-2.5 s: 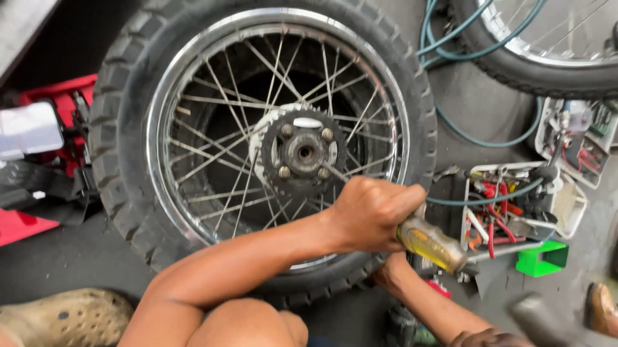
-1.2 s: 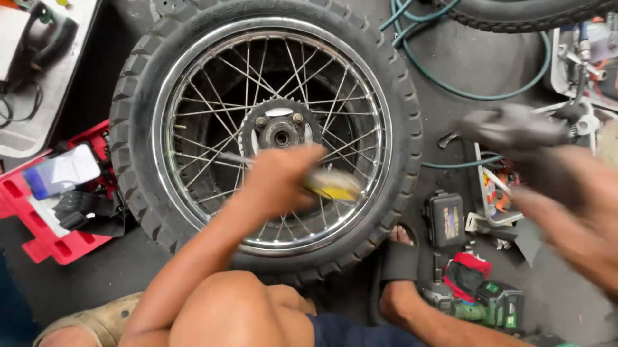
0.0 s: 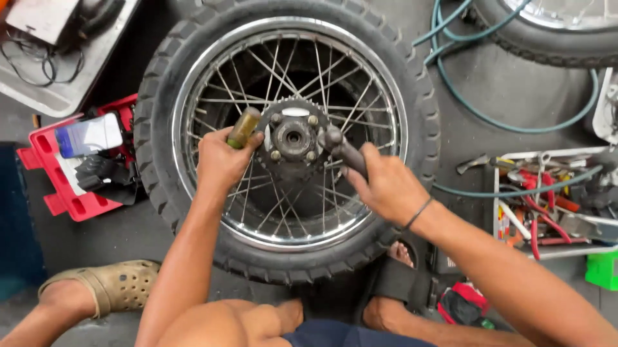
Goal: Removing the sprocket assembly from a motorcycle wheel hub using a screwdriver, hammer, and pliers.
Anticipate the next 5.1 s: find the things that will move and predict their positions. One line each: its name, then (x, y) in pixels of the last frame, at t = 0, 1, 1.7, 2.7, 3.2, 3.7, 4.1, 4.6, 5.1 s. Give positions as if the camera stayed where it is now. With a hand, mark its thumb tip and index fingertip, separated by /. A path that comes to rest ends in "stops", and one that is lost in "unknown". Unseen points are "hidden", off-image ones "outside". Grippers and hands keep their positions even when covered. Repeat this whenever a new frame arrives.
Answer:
yellow-handled screwdriver: (239, 135) (245, 170) (247, 169) (269, 78) (270, 77) (274, 79) (232, 74) (251, 188) (382, 256)
ball-peen hammer: (350, 156) (283, 131) (292, 132) (342, 175) (357, 175) (350, 180) (497, 219) (497, 271) (415, 253)
left hand: (263, 143)/(248, 156) (273, 177)/(252, 184) (273, 171)/(246, 176) (285, 79)/(268, 99) (289, 80)/(270, 98) (286, 80)/(268, 98) (253, 78)/(243, 95) (255, 194)/(257, 190) (391, 267)/(383, 250)
right hand: (351, 175)/(364, 165) (285, 147)/(298, 128) (293, 148)/(309, 136) (335, 193)/(353, 195) (341, 188)/(358, 188) (352, 185)/(368, 185) (449, 231)/(476, 215) (503, 293)/(502, 272) (410, 264)/(412, 251)

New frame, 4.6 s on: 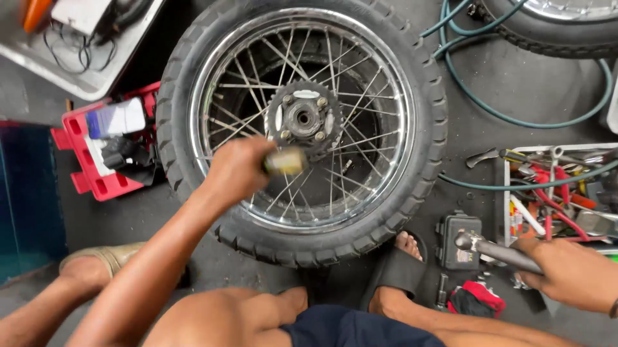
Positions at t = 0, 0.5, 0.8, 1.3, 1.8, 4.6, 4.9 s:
yellow-handled screwdriver: (266, 161) (392, 226) (422, 177) (406, 141) (403, 142) (406, 139) (407, 151)
ball-peen hammer: (512, 256) (426, 241) (416, 245) (417, 251) (415, 258) hidden hidden
left hand: (270, 167)/(271, 163) (400, 237)/(393, 220) (446, 166)/(418, 179) (423, 128)/(406, 147) (420, 129)/(403, 147) (416, 136)/(397, 132) (420, 147)/(402, 140)
right hand: (518, 278)/(516, 258) (421, 251)/(423, 240) (408, 250)/(412, 245) (405, 255)/(411, 249) (403, 261)/(410, 258) unknown

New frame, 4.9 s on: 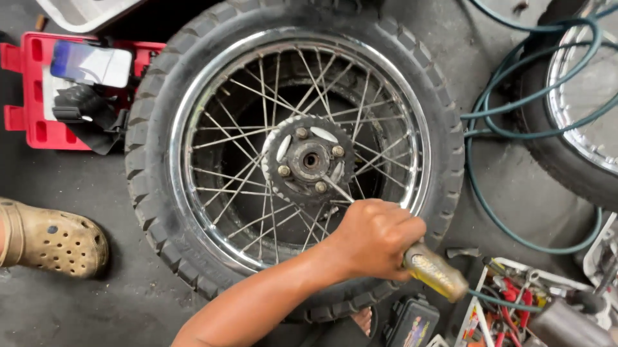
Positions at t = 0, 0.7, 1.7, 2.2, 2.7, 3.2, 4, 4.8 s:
yellow-handled screwdriver: (406, 253) (396, 262) (399, 252) (393, 257) (388, 259) (391, 292) (288, 136) (402, 224)
ball-peen hammer: hidden hidden hidden (462, 341) (452, 344) outside (454, 316) (466, 316)
left hand: (421, 255)/(405, 239) (421, 263)/(399, 251) (419, 243)/(397, 245) (414, 248)/(388, 246) (408, 254)/(386, 250) (412, 279)/(394, 278) (298, 137)/(316, 130) (426, 216)/(398, 217)

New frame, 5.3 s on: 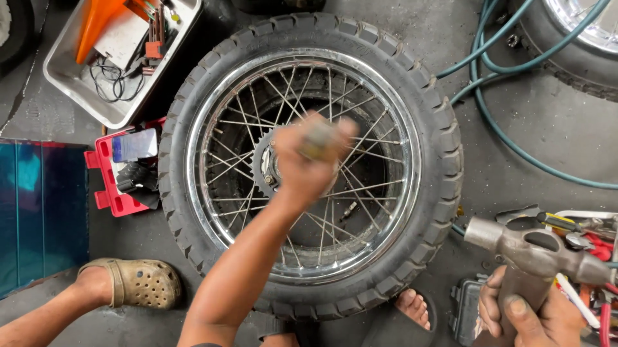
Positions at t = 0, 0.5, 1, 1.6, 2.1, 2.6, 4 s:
yellow-handled screwdriver: (315, 145) (263, 64) (266, 84) (216, 79) (201, 153) (227, 139) (469, 268)
ball-peen hammer: (526, 280) (516, 275) (506, 264) (505, 256) (465, 279) (444, 301) (444, 301)
thin metal snap ring: hidden hidden hidden hidden (235, 122) hidden (519, 209)
left hand: (358, 139)/(353, 157) (287, 43)/(275, 64) (281, 56)/(276, 64) (246, 76)/(244, 94) (216, 166)/(211, 163) (243, 142)/(238, 132) (483, 279)/(474, 278)
right hand: (515, 291)/(494, 276) (505, 286)/(485, 276) (495, 272)/(478, 269) (486, 276)/(482, 274) (455, 283)/(476, 276) (454, 285)/(477, 264) (528, 219)/(525, 206)

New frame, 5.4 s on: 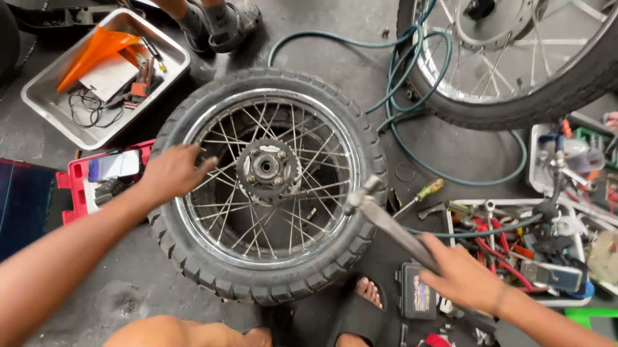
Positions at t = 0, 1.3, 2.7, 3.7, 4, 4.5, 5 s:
ball-peen hammer: (401, 234) (315, 243) (241, 205) (244, 209) (236, 205) (223, 221) (342, 122)
left hand: (222, 161)/(201, 166) (209, 174)/(213, 181) (195, 168)/(204, 173) (193, 166)/(198, 180) (187, 160)/(192, 179) (180, 160)/(183, 182) (184, 168)/(194, 175)
right hand: (426, 276)/(421, 251) (329, 270)/(344, 263) (244, 231)/(253, 228) (247, 232)/(259, 229) (238, 239)/(246, 235) (227, 254)/(242, 242) (325, 151)/(329, 126)

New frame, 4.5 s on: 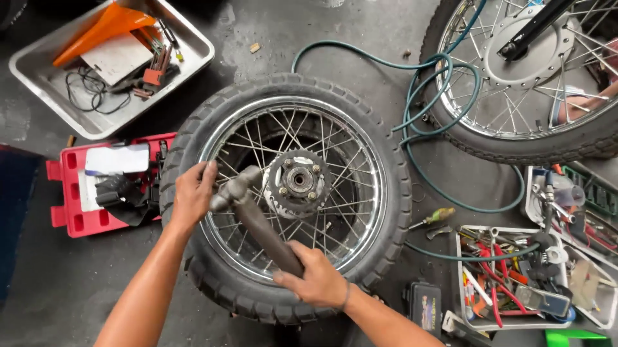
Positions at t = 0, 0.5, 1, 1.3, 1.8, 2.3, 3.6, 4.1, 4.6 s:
ball-peen hammer: (266, 234) (411, 145) (352, 148) (346, 146) (351, 149) (357, 149) (291, 231) (285, 229) (316, 224)
left hand: (214, 162)/(213, 186) (213, 170)/(220, 177) (215, 175)/(219, 178) (217, 178)/(219, 182) (219, 179)/(220, 181) (218, 178)/(220, 180) (211, 174)/(217, 180) (219, 172)/(223, 178) (226, 171)/(228, 182)
right hand: (272, 272)/(280, 256) (393, 174)/(396, 148) (343, 154)/(354, 151) (335, 161)/(345, 159) (342, 162)/(353, 167) (345, 160)/(354, 159) (288, 247)/(305, 237) (283, 240)/(299, 231) (305, 248)/(311, 233)

